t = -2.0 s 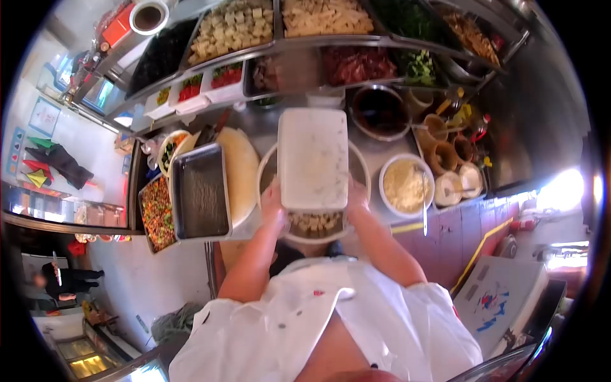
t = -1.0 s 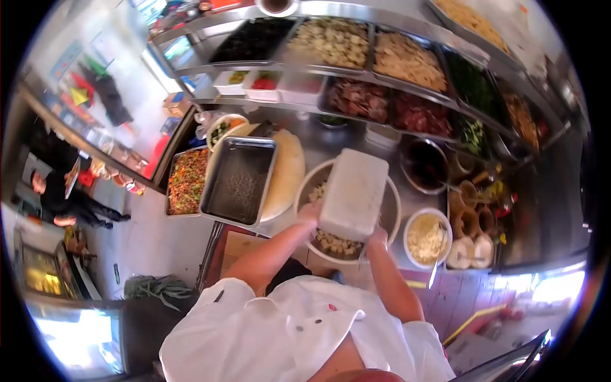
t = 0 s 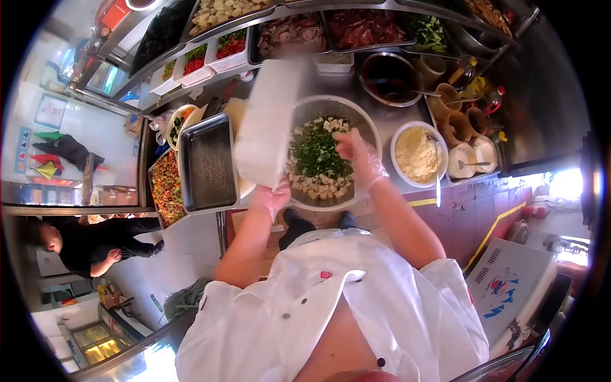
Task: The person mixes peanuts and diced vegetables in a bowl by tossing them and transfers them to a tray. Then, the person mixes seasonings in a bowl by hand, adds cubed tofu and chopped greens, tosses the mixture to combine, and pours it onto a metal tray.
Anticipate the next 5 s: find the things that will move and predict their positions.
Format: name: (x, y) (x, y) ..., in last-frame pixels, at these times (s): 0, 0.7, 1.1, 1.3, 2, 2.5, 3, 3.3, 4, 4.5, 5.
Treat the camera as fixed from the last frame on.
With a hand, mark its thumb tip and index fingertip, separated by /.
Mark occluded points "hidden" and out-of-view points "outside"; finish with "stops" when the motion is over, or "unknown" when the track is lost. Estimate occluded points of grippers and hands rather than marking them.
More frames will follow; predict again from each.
white plastic tub: (270, 122) (269, 140) (261, 136) (266, 139) (262, 142) (137, 148) (139, 99) stops
large steel mixing bowl: (327, 153) (327, 153) (327, 153) (327, 153) (327, 153) (327, 153) (321, 151) (319, 151) (324, 141) (325, 167) (329, 167)
cubed tofu with chopped greens: (321, 158) (321, 158) (321, 158) (321, 158) (321, 158) (321, 158) (321, 158) (321, 158) (322, 147) (325, 169) (329, 170)
left hand: (270, 163)/(277, 164) (289, 186)/(296, 191) (280, 183)/(285, 188) (286, 185)/(295, 189) (236, 185)/(235, 177) (143, 173)/(145, 171) (135, 109)/(139, 108) (177, 115)/(180, 117) (259, 115)/(263, 120) (261, 135)/(267, 139) (277, 131)/(278, 134)
right hand: (352, 131)/(337, 136) (307, 149)/(304, 152) (304, 152)/(303, 159) (300, 166)/(300, 157) (289, 165)/(295, 168) (274, 138)/(279, 130) (313, 169)/(323, 167) (371, 173)/(383, 176) (385, 108)/(385, 111) (385, 128)/(389, 130) (388, 153)/(389, 154)

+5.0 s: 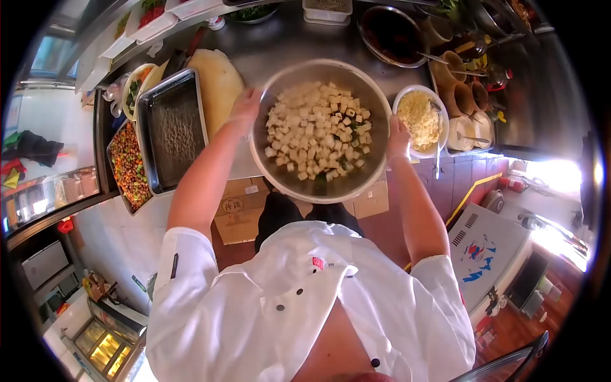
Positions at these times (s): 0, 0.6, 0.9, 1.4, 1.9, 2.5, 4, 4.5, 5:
large steel mixing bowl: (322, 131) (322, 131) (322, 150) (319, 149) (318, 132) (323, 140) (328, 114) (331, 117) (321, 129)
cubed tofu with chopped greens: (318, 132) (318, 131) (319, 120) (316, 132) (315, 133) (322, 120) (322, 112) (326, 111) (315, 130)
left hand: (259, 87)/(258, 91) (250, 95)/(256, 100) (241, 120)/(246, 122) (240, 124)/(246, 127) (257, 161)/(258, 162) (238, 120)/(243, 120) (241, 93)/(245, 96) (232, 105)/(239, 106) (252, 123)/(259, 126)
right hand: (394, 119)/(392, 119) (394, 107)/(396, 105) (397, 114)/(396, 109) (391, 120)/(390, 114) (394, 134)/(390, 127) (400, 118)/(398, 110) (418, 99)/(413, 93) (426, 110)/(424, 101) (395, 106)/(389, 108)

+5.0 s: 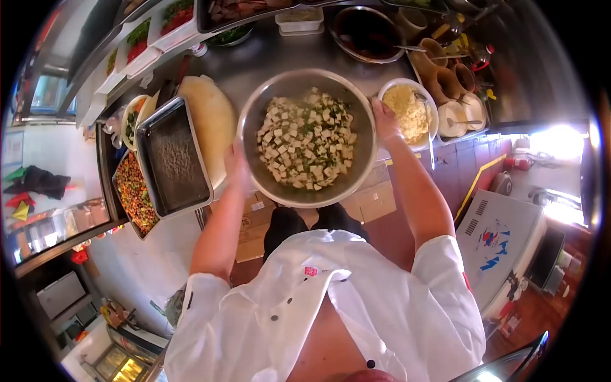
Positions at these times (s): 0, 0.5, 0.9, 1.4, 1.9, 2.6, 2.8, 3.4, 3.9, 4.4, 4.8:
large steel mixing bowl: (307, 138) (313, 139) (314, 155) (317, 152) (312, 140) (308, 154) (306, 131) (308, 136) (312, 152) (314, 161) (315, 135)
cubed tofu with chopped greens: (305, 139) (312, 141) (314, 145) (312, 139) (310, 138) (308, 145) (306, 129) (306, 141) (312, 154) (314, 149) (313, 113)
left hand: (239, 140)/(247, 143) (242, 117)/(245, 119) (239, 144)/(247, 146) (241, 144)/(250, 147) (238, 125)/(236, 126) (234, 139)/(243, 143) (217, 120)/(226, 122) (238, 143)/(247, 145) (241, 123)/(247, 126) (237, 144)/(245, 144) (220, 133)/(230, 131)
right hand: (375, 102)/(371, 106) (384, 116)/(386, 113) (386, 125)/(385, 120) (388, 124)/(386, 119) (369, 167)/(375, 150) (376, 118)/(375, 113) (386, 100)/(388, 91) (379, 105)/(376, 107) (380, 126)/(379, 121) (380, 123)/(379, 116) (400, 104)/(398, 94)

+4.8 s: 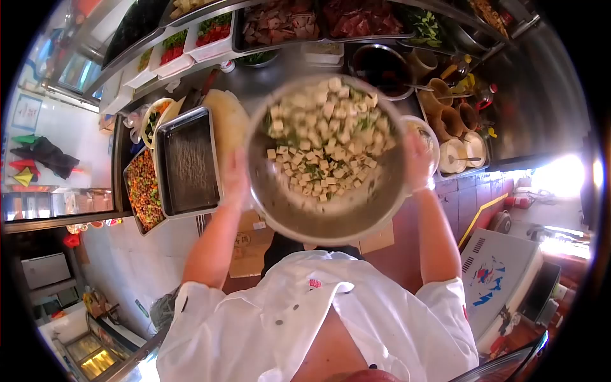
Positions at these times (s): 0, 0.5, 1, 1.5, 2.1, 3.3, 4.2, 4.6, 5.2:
large steel mixing bowl: (327, 159) (318, 162) (303, 164) (128, 180) (107, 169) (101, 162) (97, 163) (97, 161) (101, 158)
cubed tofu with chopped greens: (327, 138) (315, 162) (301, 164) (90, 188) (97, 166) (98, 168) (156, 164) (121, 163) (121, 163)
left hand: (242, 144)/(250, 145) (261, 126)/(255, 124) (257, 190)/(254, 183) (107, 200)/(104, 182) (100, 198)/(97, 184) (102, 198)/(101, 201) (98, 207)/(94, 194) (93, 208)/(84, 193) (86, 200)/(79, 185)
right hand: (403, 137)/(403, 128) (374, 181)/(379, 178) (363, 132)/(364, 129) (226, 148)/(232, 152) (211, 186)/(223, 189) (208, 174)/(223, 170) (172, 164)/(188, 140) (137, 163)/(137, 148) (106, 130)/(105, 126)

